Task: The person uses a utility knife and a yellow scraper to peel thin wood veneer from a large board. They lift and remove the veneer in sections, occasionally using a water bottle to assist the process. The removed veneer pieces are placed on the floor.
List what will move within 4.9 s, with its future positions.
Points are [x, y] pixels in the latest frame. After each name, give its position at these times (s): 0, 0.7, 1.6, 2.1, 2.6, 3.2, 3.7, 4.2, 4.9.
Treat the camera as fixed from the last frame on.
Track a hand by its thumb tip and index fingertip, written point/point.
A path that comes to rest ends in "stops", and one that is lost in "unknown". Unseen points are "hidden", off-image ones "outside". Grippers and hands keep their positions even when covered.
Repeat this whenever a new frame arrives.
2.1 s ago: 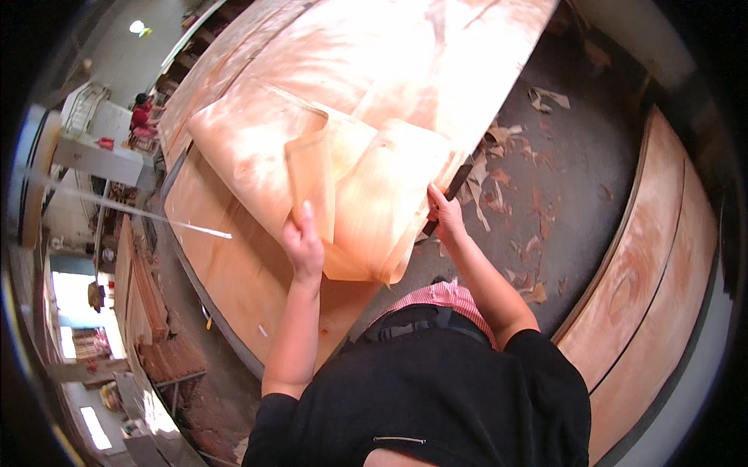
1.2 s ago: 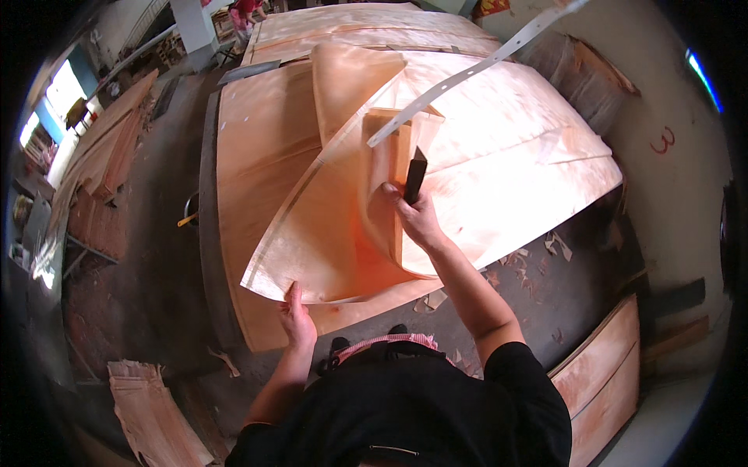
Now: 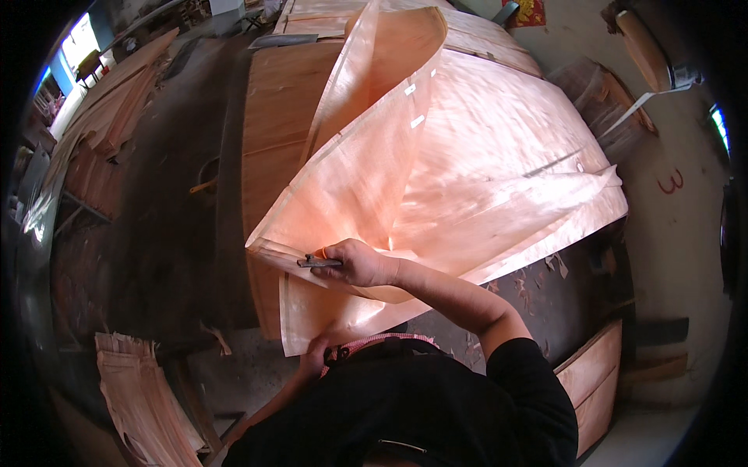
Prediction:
black knife blade: [319, 263] [330, 274] [514, 262] [520, 280] [595, 155] [614, 142] [593, 132] [530, 263] [339, 358]
thin wood veneer sheet: [321, 309] [307, 322] [321, 212] stops
thin wood veneer sheet: [432, 175] [414, 171] [444, 187] [455, 180] [460, 176] stops
white perforated tape strip: [573, 154] [573, 154] [573, 154] [573, 154] [573, 154] [562, 160] [570, 131] [517, 274] [328, 359]
left hand: [323, 336]/[333, 328] [316, 342]/[321, 338] [300, 339]/[307, 341] [317, 345]/[323, 348] [338, 357]/[335, 356] [327, 369]/[325, 369] [318, 362]/[315, 362] [326, 357]/[322, 356] [322, 369]/[324, 362]
right hand: [325, 274]/[313, 264] [327, 282]/[324, 278] [505, 254]/[500, 252] [516, 270]/[513, 274] [589, 145]/[578, 136] [612, 120]/[597, 109] [601, 123]/[600, 118] [515, 264]/[509, 263] [333, 367]/[337, 347]

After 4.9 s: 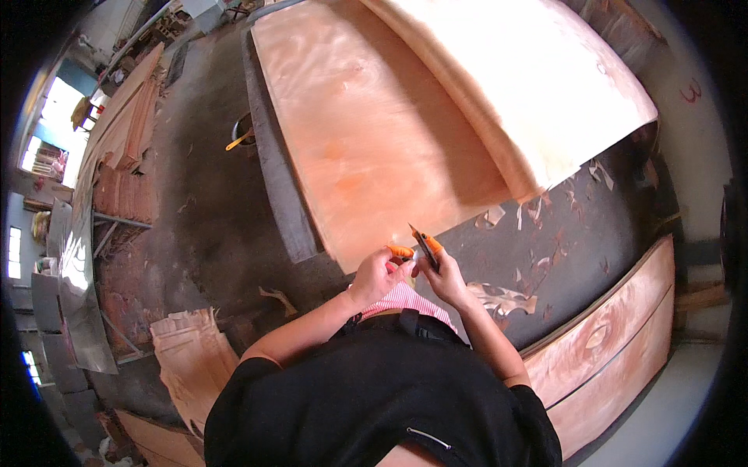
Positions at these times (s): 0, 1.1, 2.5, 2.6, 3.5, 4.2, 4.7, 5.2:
black knife blade: [425, 249] [315, 135] [347, 129] [345, 130] [304, 104] [306, 79] [296, 83] [292, 57]
white perforated tape strip: [411, 259] [310, 148] [335, 133] [336, 134] [291, 113] [297, 89] [288, 95] [287, 63]
left hand: [409, 265]/[409, 258] [296, 134]/[293, 110] [320, 128]/[326, 117] [322, 129]/[329, 121] [283, 109]/[282, 96] [280, 90]/[276, 79] [278, 92]/[284, 82] [272, 71]/[268, 63]
right hand: [420, 260]/[420, 236] [301, 141]/[300, 147] [334, 131]/[335, 135] [334, 132]/[335, 137] [294, 110]/[295, 115] [298, 88]/[299, 92] [287, 91]/[290, 96] [288, 64]/[289, 63]

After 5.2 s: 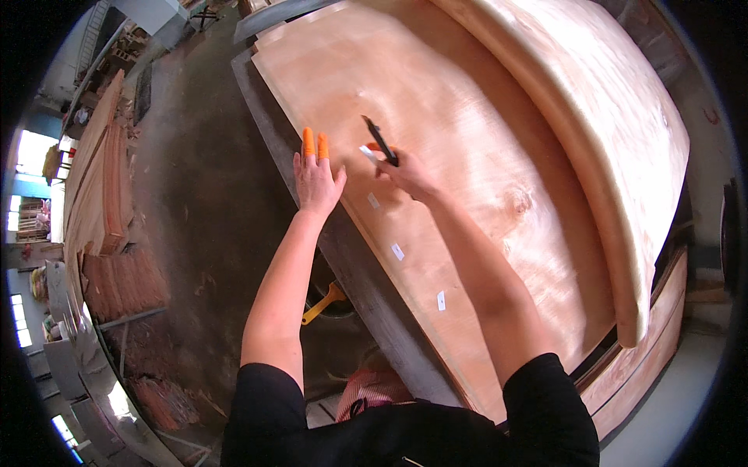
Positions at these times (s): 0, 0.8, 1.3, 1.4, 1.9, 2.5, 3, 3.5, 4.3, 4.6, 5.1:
black knife blade: [381, 142] [505, 287] [508, 364] [507, 372] [506, 403] [500, 417] [503, 420] [506, 421] [514, 432] [535, 424] [581, 408]
thin wood veneer sheet: [608, 152] [608, 152] [608, 152] [608, 152] [608, 152] [608, 152] [608, 152] [608, 152] [608, 152] [608, 152] [549, 154]
white perforated tape strip: [368, 153] [480, 284] stops
left hand: [340, 168]/[329, 151] [342, 183]/[345, 168] [348, 206]/[330, 183] [386, 260]/[375, 229] [405, 284]/[398, 249] [466, 308]/[467, 280] [460, 290]/[452, 254] [469, 299]/[466, 268] [478, 402]/[481, 382] [504, 393]/[494, 378] [642, 320]/[644, 302]
right hand: [378, 163]/[373, 154] [491, 290]/[482, 286] [498, 365]/[489, 362] [496, 374]/[489, 370] [496, 404]/[489, 400] [492, 416]/[484, 411] [495, 421]/[488, 416] [496, 428]/[489, 424] [510, 438]/[507, 434] [528, 432]/[526, 426] [576, 411]/[574, 406]

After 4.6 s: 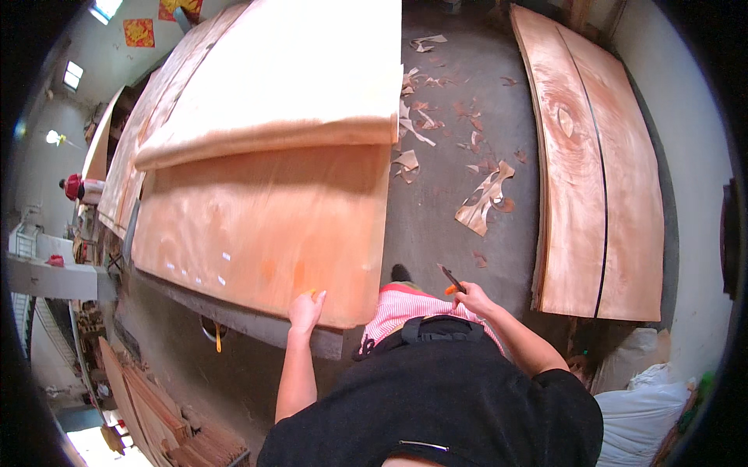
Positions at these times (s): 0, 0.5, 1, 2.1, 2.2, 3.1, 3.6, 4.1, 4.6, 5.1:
black knife blade: [455, 281] [498, 215] [488, 154] [440, 94] [438, 94] [410, 70] outside outside outside [316, 22]
thin wood veneer sheet: [280, 105] [280, 117] [290, 109] [302, 89] [299, 89] [236, 172] [234, 201] [248, 200] [256, 152] [256, 152]
left hand: [325, 292]/[313, 290] [368, 109]/[354, 104] [395, 107]/[382, 97] [355, 83]/[353, 90] [347, 78]/[347, 86] [286, 267]/[283, 274] [342, 297]/[340, 299] [361, 301]/[364, 298] [380, 270]/[392, 268] [305, 127]/[304, 132]
right hand: [456, 295]/[449, 293] [493, 223]/[486, 223] [485, 161]/[482, 162] [441, 99]/[438, 102] [440, 98]/[437, 102] [406, 74]/[400, 76] outside outside outside [309, 33]/[305, 44]

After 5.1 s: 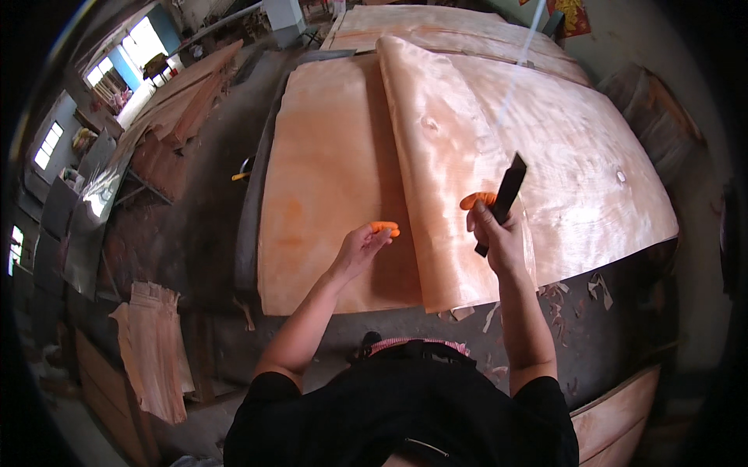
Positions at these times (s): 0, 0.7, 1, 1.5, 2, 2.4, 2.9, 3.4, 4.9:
black knife blade: [501, 204] [553, 17] [554, 94] [478, 181] [493, 200] [470, 216] [437, 299] [340, 353] [295, 287]
white perforated tape strip: [514, 88] outside [512, 54] [465, 141] [452, 194] [459, 217] [414, 300] [324, 354] [278, 287]
right hand: [480, 203]/[465, 204] outside [525, 77]/[504, 83] [456, 179]/[442, 183] [462, 201]/[452, 192] [459, 206]/[454, 215] [415, 299]/[418, 301] [323, 357]/[329, 353] [284, 292]/[287, 296]

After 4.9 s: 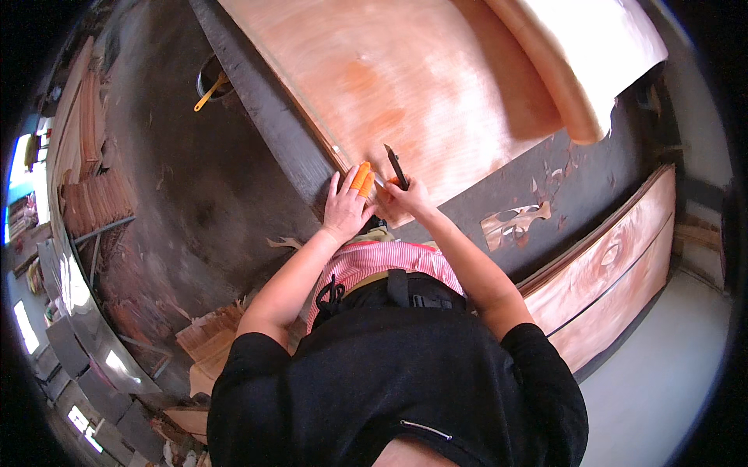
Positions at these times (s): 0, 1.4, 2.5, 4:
black knife blade: [397, 170] [436, 143] [524, 195] [323, 122]
white perforated tape strip: [378, 183] [411, 135] [509, 191] [304, 128]
left hand: [375, 208]/[370, 177] [396, 191]/[394, 157] [408, 175]/[405, 141] [232, 108]/[231, 90]
right hand: [388, 185]/[391, 188] [420, 145]/[415, 150] [515, 194]/[507, 198] [308, 127]/[310, 134]

